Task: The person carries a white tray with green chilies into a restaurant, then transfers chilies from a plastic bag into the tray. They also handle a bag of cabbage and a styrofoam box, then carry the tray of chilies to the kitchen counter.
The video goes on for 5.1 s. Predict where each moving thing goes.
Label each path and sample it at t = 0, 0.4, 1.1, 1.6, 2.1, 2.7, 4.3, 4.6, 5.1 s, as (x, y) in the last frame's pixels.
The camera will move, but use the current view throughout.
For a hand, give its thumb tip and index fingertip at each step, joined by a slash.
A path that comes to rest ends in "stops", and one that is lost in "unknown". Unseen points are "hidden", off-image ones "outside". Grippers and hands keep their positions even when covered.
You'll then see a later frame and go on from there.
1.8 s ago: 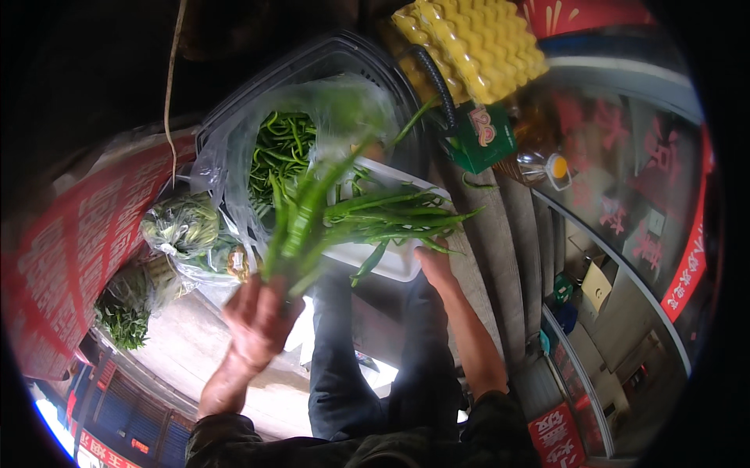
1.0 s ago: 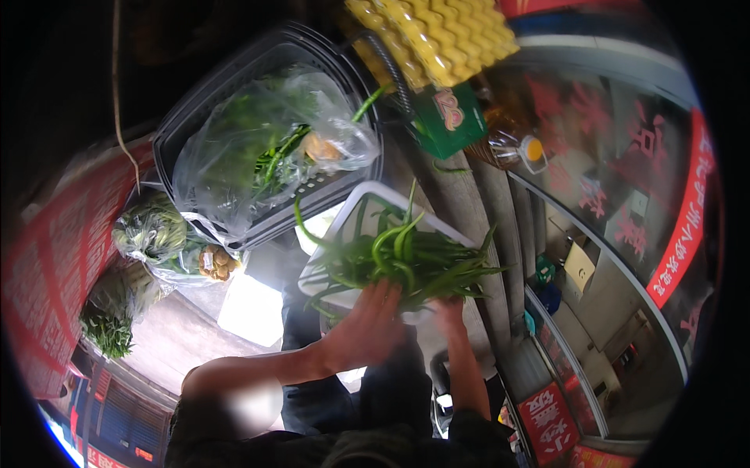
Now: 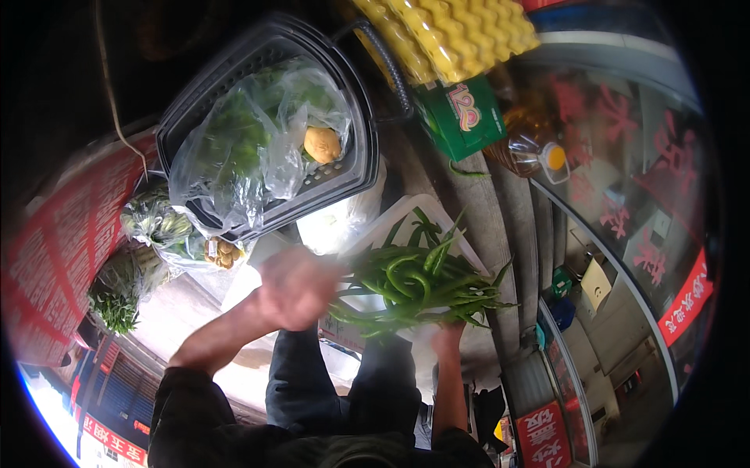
white plastic tray: (408, 267) (402, 261) (379, 244) (369, 248) (350, 235) (380, 234) (381, 239) (382, 230) (432, 254)
small bunch of green chilies: hidden hidden hidden (251, 165) (184, 312) (360, 266) hidden hidden hidden
small bunch of green chilies: hidden hidden hidden hidden hidden hidden (208, 209) (264, 309) (376, 293)
left hand: (320, 250)/(330, 243) (258, 155)/(258, 147) (272, 140)/(268, 132) (250, 143)/(245, 140) (205, 337)/(201, 334) (442, 310)/(453, 273) (182, 242)/(186, 232) (285, 420)/(284, 425) (355, 327)/(365, 318)
right hand: (430, 319)/(446, 301) (429, 310)/(445, 287) (403, 294)/(418, 276) (396, 303)/(411, 285) (391, 287)/(405, 265) (428, 286)/(446, 258) (422, 290)/(437, 262) (429, 278)/(435, 257) (449, 312)/(463, 286)

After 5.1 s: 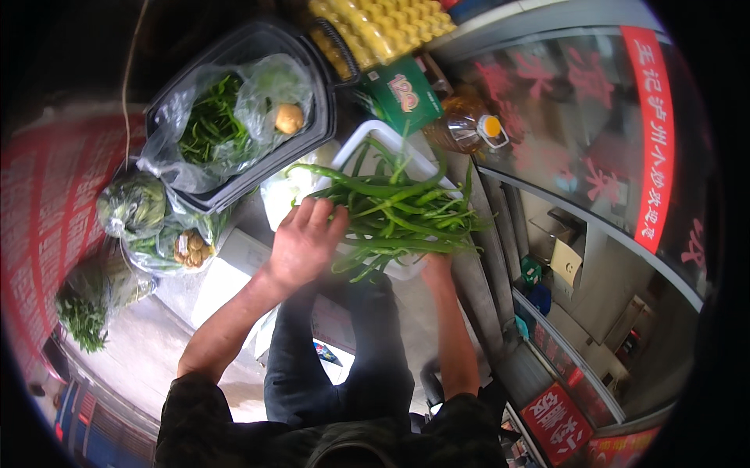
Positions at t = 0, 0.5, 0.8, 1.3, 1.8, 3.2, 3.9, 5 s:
white plastic tray: (393, 201) (418, 220) (453, 230) (446, 225) (447, 228) (446, 246) (444, 243) (390, 225)
single green chili: hidden hidden hidden (274, 257) (328, 213) (414, 144) (393, 159) hidden
left hand: (330, 233)/(339, 213) (254, 225)/(254, 222) (235, 213)/(230, 209) (276, 257)/(272, 256) (329, 226)/(321, 225) (406, 167)/(408, 160) (405, 164)/(415, 157) (388, 233)/(389, 222)
right hand: (421, 255)/(428, 227) (447, 261)/(453, 245) (475, 261)/(471, 252) (453, 260)/(458, 251) (468, 261)/(469, 253) (459, 266)/(460, 261) (462, 259)/(459, 254) (419, 239)/(420, 227)

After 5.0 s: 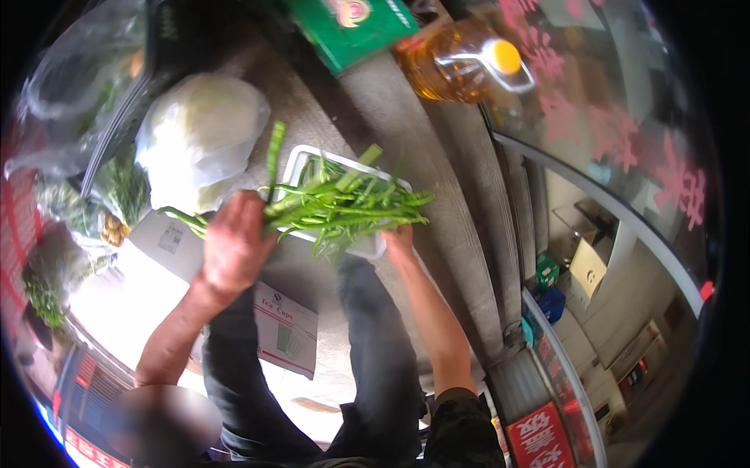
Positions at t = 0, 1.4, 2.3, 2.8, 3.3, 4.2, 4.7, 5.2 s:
white plastic tray: (343, 202) (263, 206) stops
open cardboard box: (285, 331) (285, 331) (285, 331) (285, 331) (285, 331) (273, 326) (267, 361) (145, 324)
pair of long green chilies: hidden (94, 92) (43, 83) (221, 194) (254, 218) hidden hidden hidden
left hand: (270, 228)/(265, 210) (250, 376)/(249, 375) (296, 382)/(300, 383) (301, 378)/(304, 376) (286, 384)/(291, 382) (295, 367)/(291, 365) (279, 421)/(278, 424) outside
right hand: (381, 228)/(387, 211) (94, 90)/(91, 81) unknown

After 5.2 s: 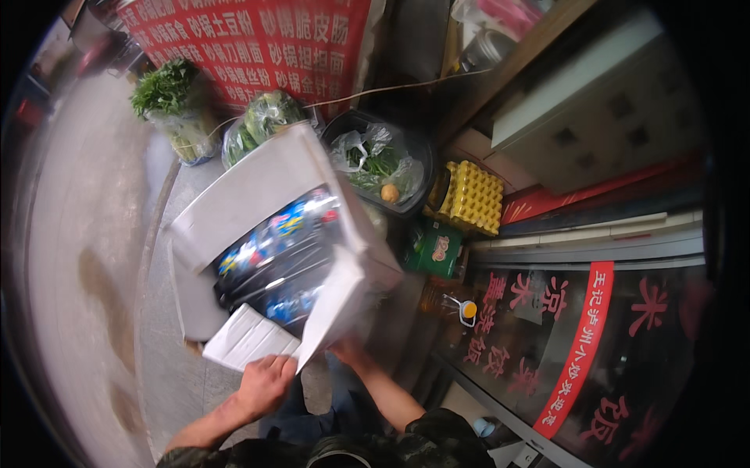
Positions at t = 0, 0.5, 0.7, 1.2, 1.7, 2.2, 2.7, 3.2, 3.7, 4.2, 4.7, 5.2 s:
open cardboard box: (281, 252) (412, 203) (397, 172) (334, 141) (329, 160) (242, 103) (216, 116) (151, 166) (147, 202) (161, 136) (240, 103) (256, 120)
small bag of bok choy: (274, 115) (274, 115) (274, 115) (274, 115) (274, 115) (273, 116) (273, 117) (272, 119) (279, 125) (260, 174) (274, 218) (243, 143)
left hand: (288, 377)/(290, 367) (386, 311)/(392, 305) (368, 265)/(375, 254) (326, 216)/(329, 209) (284, 226)/(285, 219) (209, 124)/(213, 119) (180, 143)/(181, 141) (102, 182)/(107, 179) (99, 222)/(101, 224) (105, 173)/(111, 167) (201, 132)/(204, 128) (228, 143)/(230, 133)
right hand: (333, 328)/(333, 314) (408, 276)/(406, 269) (385, 255)/(385, 250) (330, 215)/(332, 213) (322, 232)/(322, 230) (243, 153)/(242, 154) (229, 182)/(239, 176) (271, 143)/(292, 133) (265, 131)/(276, 128) (274, 173)/(275, 170) (282, 241)/(289, 236) (247, 155)/(264, 150)

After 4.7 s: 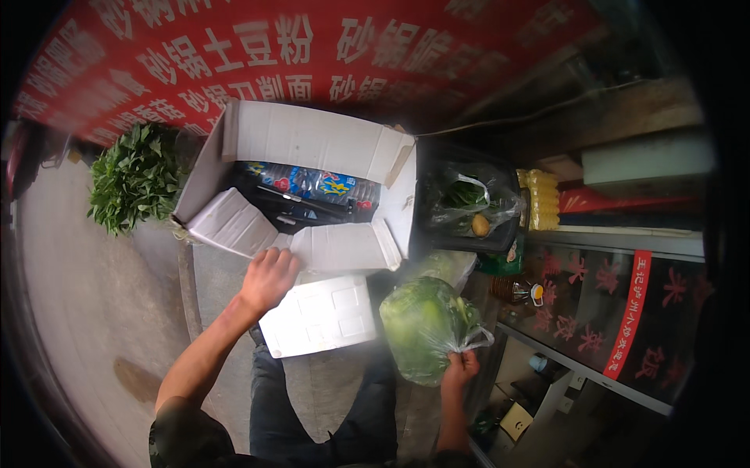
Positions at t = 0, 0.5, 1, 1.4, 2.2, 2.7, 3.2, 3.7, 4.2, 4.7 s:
open cardboard box: (305, 187) (322, 194) (314, 200) stops
white styrofoam box: (319, 314) (319, 314) (319, 314) (303, 313) (353, 313) (424, 364) (546, 244) (506, 215) (489, 216) (557, 245)
small bag of bok choy: (428, 330) (456, 329) (334, 187) stops
left hand: (285, 276)/(287, 267) (312, 255)/(312, 241) (263, 296)/(262, 288) (252, 320)/(250, 321) (279, 307)/(280, 313) (345, 387)/(326, 370) (506, 203)/(484, 181) (457, 157)/(452, 146) (492, 147)/(472, 142) (505, 181)/(478, 188)
right hand: (452, 353)/(457, 345) (506, 365)/(514, 345) (369, 194)/(374, 187) (390, 293)/(390, 286) (410, 311)/(415, 311) (472, 375)/(464, 376) (586, 267)/(584, 262) (506, 290)/(507, 287) (470, 262)/(458, 257) (550, 343)/(554, 331)

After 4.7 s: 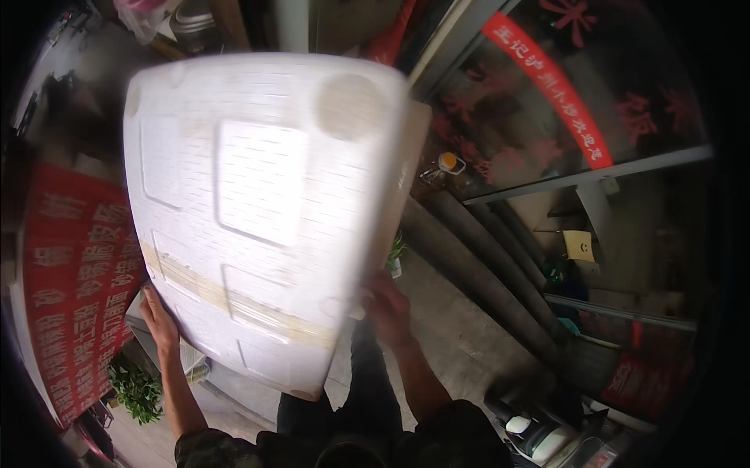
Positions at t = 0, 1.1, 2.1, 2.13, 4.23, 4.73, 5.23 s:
white styrofoam box: (270, 216) (303, 227) (243, 203) stops
bag of cabbage: (327, 251) (327, 251) (327, 251) (327, 251) (191, 357) (214, 390) (220, 429)
left hand: (148, 289)/(165, 287) (268, 271)/(282, 266) (306, 285)/(303, 284) (313, 278)/(308, 274) (164, 419)/(165, 415) (194, 445)/(198, 443) outside
right hand: (365, 301)/(362, 283) (341, 298)/(342, 251) (394, 293)/(398, 285) (398, 295)/(401, 288) (228, 328)/(231, 327) (253, 358)/(257, 357) (240, 394)/(245, 394)

